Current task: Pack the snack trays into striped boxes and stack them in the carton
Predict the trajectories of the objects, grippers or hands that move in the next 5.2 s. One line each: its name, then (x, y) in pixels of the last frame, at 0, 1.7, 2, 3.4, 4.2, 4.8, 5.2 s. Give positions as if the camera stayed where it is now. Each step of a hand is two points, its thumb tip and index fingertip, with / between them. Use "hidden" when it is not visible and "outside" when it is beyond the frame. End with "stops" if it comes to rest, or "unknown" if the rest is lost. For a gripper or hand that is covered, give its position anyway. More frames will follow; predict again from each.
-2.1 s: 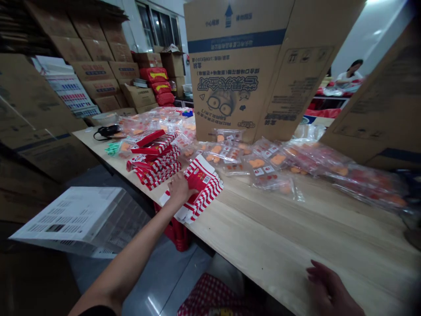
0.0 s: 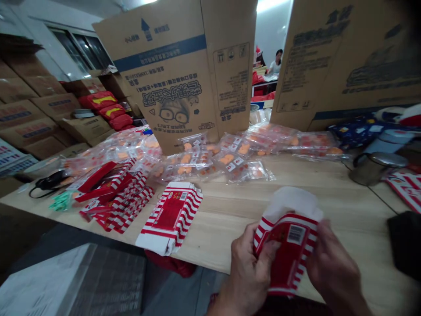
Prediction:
red and white striped box: (287, 246) (275, 215) (255, 209) (275, 289) (281, 307) (292, 282) (315, 244)
left hand: (277, 240)/(271, 222) (258, 223)/(255, 224) (240, 215)/(243, 221) (253, 227)/(251, 215) (264, 245)/(266, 243) (292, 258)/(281, 235) (311, 242)/(312, 228)

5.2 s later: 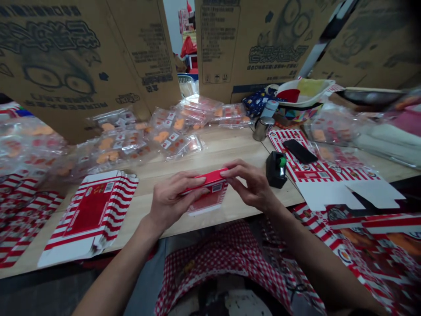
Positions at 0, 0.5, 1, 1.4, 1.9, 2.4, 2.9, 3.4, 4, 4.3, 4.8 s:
red and white striped box: (207, 192) (216, 189) (218, 190) (215, 193) (210, 192) (192, 187) (172, 195) (157, 209) (158, 215) (158, 211) (189, 225)
snack tray in clear wrapper: (166, 139) (166, 139) (166, 139) (166, 139) (166, 139) (166, 139) (166, 139) (166, 139) (177, 145) (195, 145) (195, 144)
left hand: (205, 192)/(206, 181) (206, 189)/(209, 183) (206, 190)/(211, 184) (205, 194)/(210, 190) (202, 197)/(211, 190) (170, 175)/(168, 174) (185, 180)/(184, 179) (183, 176)/(184, 178) (178, 191)/(171, 187) (163, 180)/(161, 181) (167, 184)/(173, 191)
right hand: (229, 181)/(220, 179) (282, 170)/(285, 174) unknown

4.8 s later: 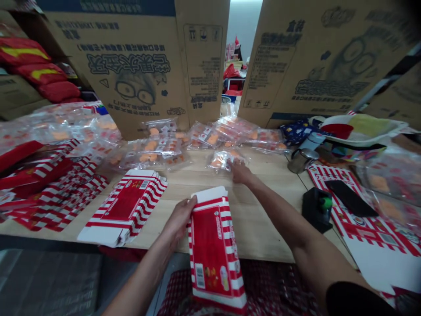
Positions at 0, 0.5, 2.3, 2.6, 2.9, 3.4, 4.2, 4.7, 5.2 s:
red and white striped box: (214, 248) hidden (227, 283) (226, 284) (223, 285) (224, 284) (225, 274) (220, 205) (219, 203)
snack tray in clear wrapper: (226, 161) (228, 170) hidden hidden hidden (231, 233) (223, 236) (222, 195) (219, 197)
right hand: (236, 180)/(229, 161) (249, 164)/(242, 154) unknown

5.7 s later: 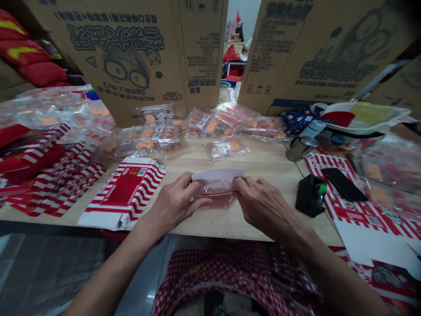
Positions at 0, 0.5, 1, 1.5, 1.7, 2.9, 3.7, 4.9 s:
red and white striped box: (217, 190) (215, 187) (217, 185) (219, 186) (218, 187) (222, 192) (217, 176) (212, 174)
snack tray in clear wrapper: (216, 187) (215, 180) (217, 178) (219, 179) (218, 181) hidden hidden (213, 165)
left hand: (208, 197)/(203, 188) (201, 193)/(190, 178) (200, 180)/(202, 181) (200, 172)/(201, 164) (201, 176)/(206, 170) (222, 199)/(222, 178) (219, 172)/(221, 168) (205, 163)/(214, 155)
right hand: (247, 193)/(238, 195) (250, 189)/(246, 170) (239, 180)/(235, 180) (244, 176)/(234, 170) (239, 179)/(231, 175) (228, 184)/(230, 186) (232, 168)/(228, 175) (231, 170)/(219, 160)

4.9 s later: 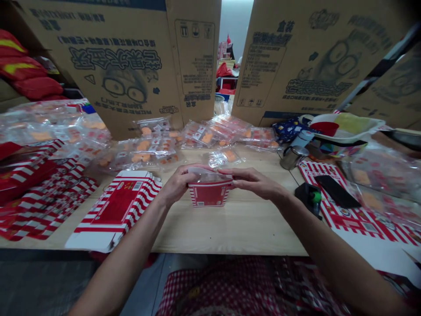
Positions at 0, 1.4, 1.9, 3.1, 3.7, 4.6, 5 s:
red and white striped box: (210, 188) (224, 265) (223, 257) (218, 208) (225, 210) (222, 202) (221, 198)
left hand: (203, 177)/(211, 169) (208, 227)/(211, 222) (210, 224)/(205, 216) (202, 199)/(210, 202) (224, 217)/(234, 202) (221, 205)/(228, 195) (227, 206)/(226, 195)
right hand: (229, 184)/(216, 173) (240, 233)/(228, 225) (242, 225)/(230, 219) (244, 214)/(225, 202) (238, 217)/(227, 207) (230, 199)/(221, 187) (231, 205)/(222, 197)

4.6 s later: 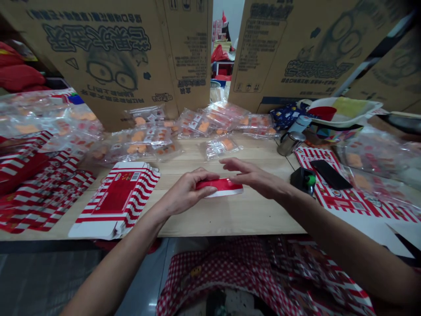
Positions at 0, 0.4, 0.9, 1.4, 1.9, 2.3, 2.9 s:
red and white striped box: (219, 187) (218, 184) (213, 182) (214, 187) (213, 189) (212, 191) (214, 194)
left hand: (218, 190)/(225, 180) (224, 190)/(223, 180) (202, 162)/(207, 161) (205, 169)/(201, 160) (202, 170)/(203, 160) (199, 175)/(205, 172) (200, 177)/(204, 173)
right hand: (227, 184)/(218, 173) (228, 189)/(219, 183) (227, 169)/(219, 165) (228, 167)/(220, 170) (226, 167)/(218, 165) (227, 173)/(218, 167) (230, 176)/(219, 174)

